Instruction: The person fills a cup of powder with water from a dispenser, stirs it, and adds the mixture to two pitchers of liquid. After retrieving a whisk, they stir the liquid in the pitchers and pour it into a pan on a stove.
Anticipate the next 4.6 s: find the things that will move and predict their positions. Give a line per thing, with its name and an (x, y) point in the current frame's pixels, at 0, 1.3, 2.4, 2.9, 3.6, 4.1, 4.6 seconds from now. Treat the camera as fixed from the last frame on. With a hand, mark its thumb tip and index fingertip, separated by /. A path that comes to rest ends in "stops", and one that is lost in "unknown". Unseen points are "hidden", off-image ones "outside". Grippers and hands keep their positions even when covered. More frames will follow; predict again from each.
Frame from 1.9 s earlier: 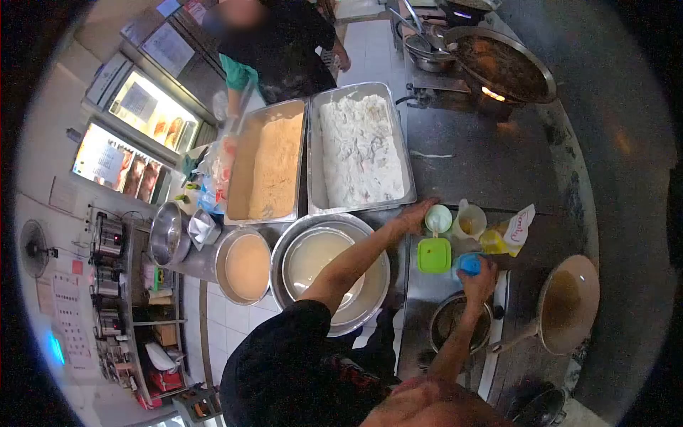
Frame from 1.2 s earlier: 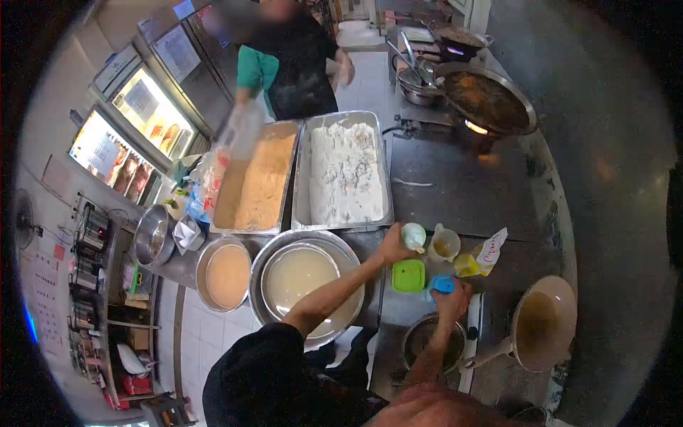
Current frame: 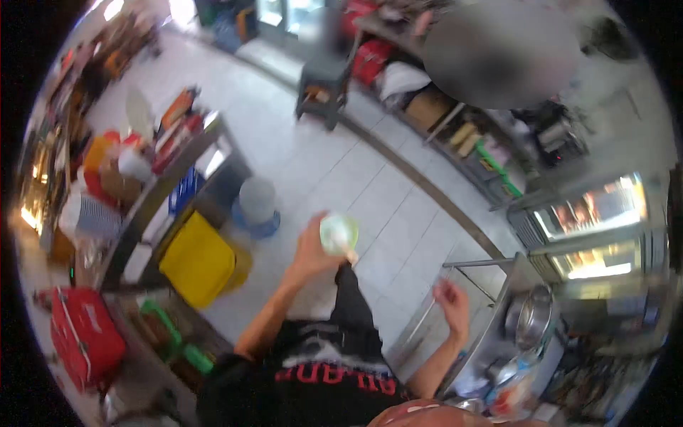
light green cup: (338, 234) (181, 24) outside outside outside stops
white spoon with beige handle: (348, 251) (186, 23) outside outside hidden hidden hidden
left hand: (350, 254)/(327, 214) (188, 22)/(175, 26) outside outside outside stops
right hand: (435, 294)/(441, 281) (255, 39)/(258, 41) (207, 10)/(210, 9) outside outside stops

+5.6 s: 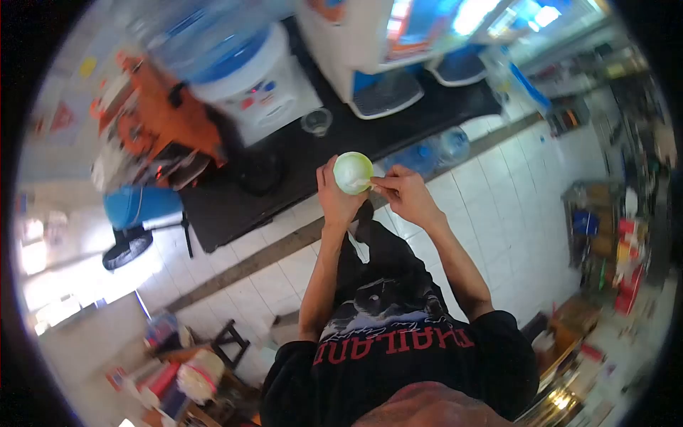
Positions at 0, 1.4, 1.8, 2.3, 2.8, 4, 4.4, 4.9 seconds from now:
light green cup: (353, 173) (618, 170) (628, 159) (635, 149) (641, 159) (653, 207) (653, 218) (652, 225)
white spoon with beige handle: (362, 181) (621, 173) (629, 163) (636, 152) (642, 161) (653, 208) (653, 220) (652, 226)
left hand: (365, 185)/(339, 157) (616, 175)/(620, 164) (627, 163)/(630, 155) (634, 152)/(636, 147) (640, 161)/(642, 158) (652, 206)/(654, 208) (652, 217)/(653, 219) (651, 224)/(652, 226)
right hand: (385, 188)/(378, 181) (622, 180)/(622, 177) (630, 167)/(630, 166) (638, 156)/(637, 155) (643, 164)/(642, 164) (653, 209)/(653, 210) (653, 221)/(653, 221) (652, 228)/(652, 228)

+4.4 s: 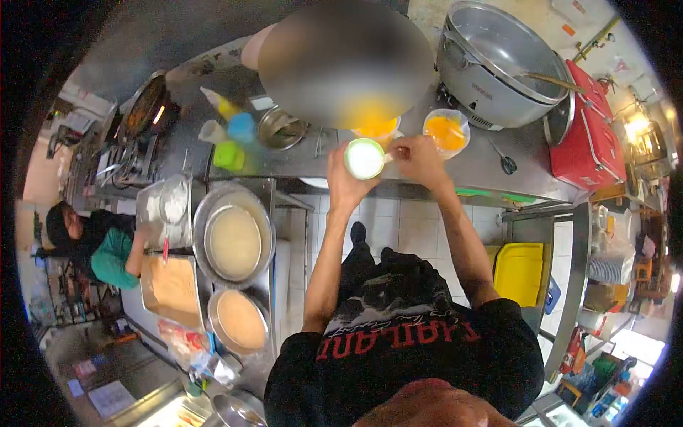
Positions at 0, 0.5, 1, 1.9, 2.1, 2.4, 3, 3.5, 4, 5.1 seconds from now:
light green cup: (364, 159) (359, 114) (358, 107) (348, 114) (336, 124) (304, 146) (247, 167) (240, 162) (232, 160) (224, 148)
white spoon with beige handle: (384, 159) (371, 113) (368, 103) (358, 107) (345, 116) (312, 137) (254, 159) (245, 154) (236, 152) (231, 119)
blue square lid: (241, 126) (241, 126) (241, 126) (241, 126) (241, 126) (241, 126) (236, 129) (233, 127) (217, 151) (217, 151)
left hand: (377, 175)/(352, 144) (370, 131)/(350, 100) (368, 121)/(346, 94) (360, 126)/(334, 105) (352, 134)/(321, 115) (321, 152)/(286, 141) (262, 169)/(233, 167) (252, 163)/(227, 162) (245, 159)/(218, 163) (237, 147)/(212, 150)
right hand: (396, 155)/(390, 149) (389, 111)/(383, 105) (385, 113)/(378, 106) (376, 114)/(370, 112) (361, 118)/(353, 115) (318, 132)/(318, 126) (241, 134)/(229, 118) (238, 131)/(230, 117) (222, 143)/(224, 132) (233, 118)/(235, 115)

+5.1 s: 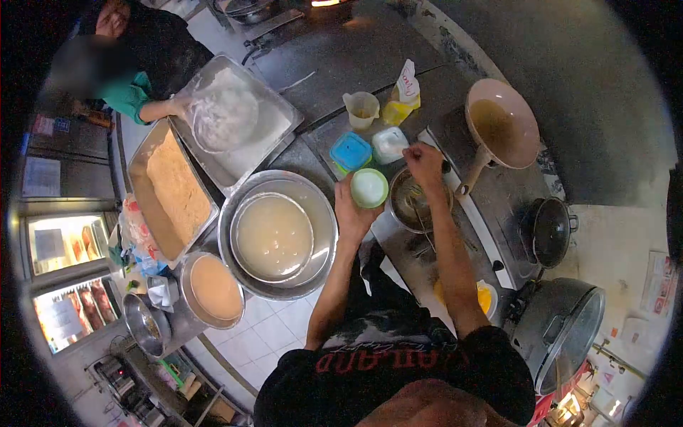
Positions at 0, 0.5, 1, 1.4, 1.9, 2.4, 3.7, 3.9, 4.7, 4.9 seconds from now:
light green cup: (368, 188) (366, 190) (377, 176) (382, 174) (393, 188) (343, 226) (331, 254) stops
white spoon with beige handle: (402, 148) (399, 154) (406, 152) (411, 158) (406, 192) (360, 214) (349, 242) stops
blue square lid: (351, 151) (351, 151) (351, 151) (351, 151) (351, 151) (346, 150) (387, 145) stops
green square lid: (340, 167) (340, 167) (340, 167) (340, 167) (340, 167) hidden (344, 153) (346, 154) (345, 170) (345, 168)
left hand: (380, 204)/(355, 174) (378, 204)/(351, 175) (388, 191)/(365, 159) (392, 190)/(368, 158) (401, 206)/(378, 169) (358, 238)/(324, 210) (348, 264)/(313, 240) stops
right hand: (405, 153)/(410, 151) (405, 153)/(409, 151) (416, 152)/(418, 155) (426, 170)/(427, 170) (422, 204)/(419, 198) (344, 165)/(352, 132) (343, 171)/(348, 136) (346, 176)/(347, 138) (352, 192)/(340, 154) (355, 189)/(342, 153)

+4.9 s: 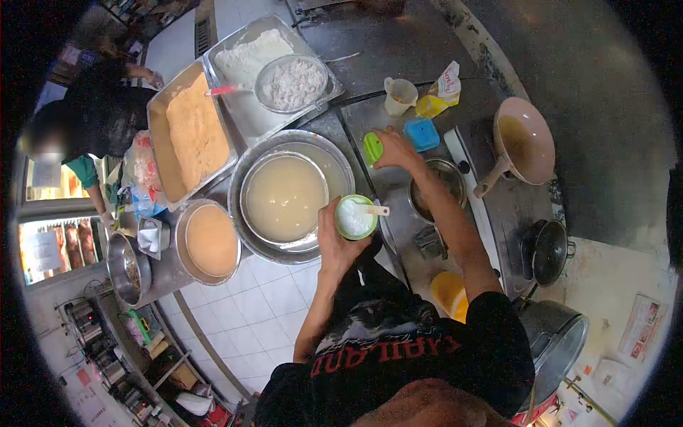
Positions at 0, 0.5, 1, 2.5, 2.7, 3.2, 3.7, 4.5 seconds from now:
light green cup: (355, 217) (351, 215) (349, 214) (453, 293) (447, 305) (436, 311) (385, 270) (335, 204)
white spoon with beige handle: (374, 209) (369, 206) (366, 207) (461, 293) (456, 305) (446, 311) (402, 266) (351, 197)
green square lid: (374, 146) (419, 129) (428, 132) (428, 132) (428, 132) (428, 132) (428, 132) (399, 132)
small metal spoon: hidden (378, 157) hidden (483, 365) (479, 368) (479, 369) (447, 239) (383, 149)
left hand: (369, 229)/(339, 200) (362, 230)/(334, 196) (362, 230)/(333, 197) (444, 308)/(462, 275) (439, 318)/(458, 290) (432, 325)/(442, 297) (392, 286)/(379, 251) (349, 222)/(320, 185)
right hand: (381, 166)/(375, 129) (417, 137)/(415, 116) (385, 153)/(384, 150) (473, 371)/(476, 369) (468, 371)/(471, 370) (466, 374)/(471, 372) (450, 248)/(452, 241) (390, 143)/(411, 124)

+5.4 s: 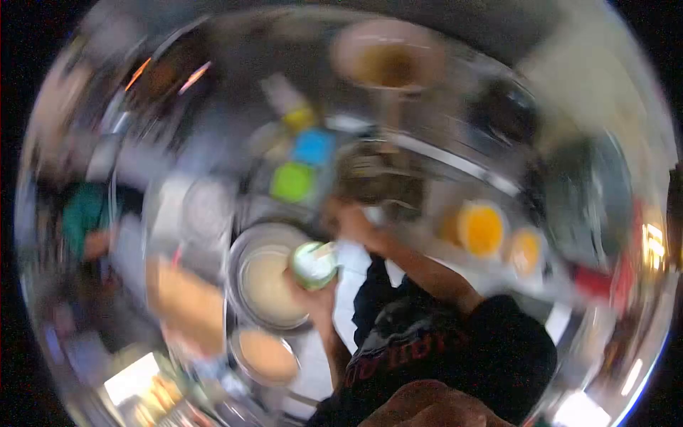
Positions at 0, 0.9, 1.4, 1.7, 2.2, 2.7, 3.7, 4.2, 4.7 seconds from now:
light green cup: (314, 265) (479, 300) (474, 293) (472, 287) (467, 284) (465, 291) (454, 295) (463, 293) (463, 295)
white spoon with beige handle: (323, 251) (485, 292) (480, 283) (479, 277) (475, 276) (474, 281) (462, 285) (472, 283) (473, 286)
clear plastic wrap: (524, 252) (523, 256) (532, 258) (535, 259) (533, 253) (535, 253) (526, 242) (536, 247) (535, 245)
left hand: (335, 267)/(295, 257) (485, 311)/(474, 287) (481, 305)/(467, 279) (480, 300)/(464, 272) (477, 297)/(458, 270) (476, 301)/(455, 277) (465, 304)/(443, 283) (474, 302)/(455, 280) (472, 305)/(457, 282)
right hand: (332, 226)/(334, 211) (520, 279)/(517, 276) (537, 278)/(532, 276) (544, 277)/(544, 274) (521, 273)/(524, 265) (539, 255)/(542, 252) (533, 220)/(534, 221) (555, 251)/(555, 245) (550, 240)/(551, 239)

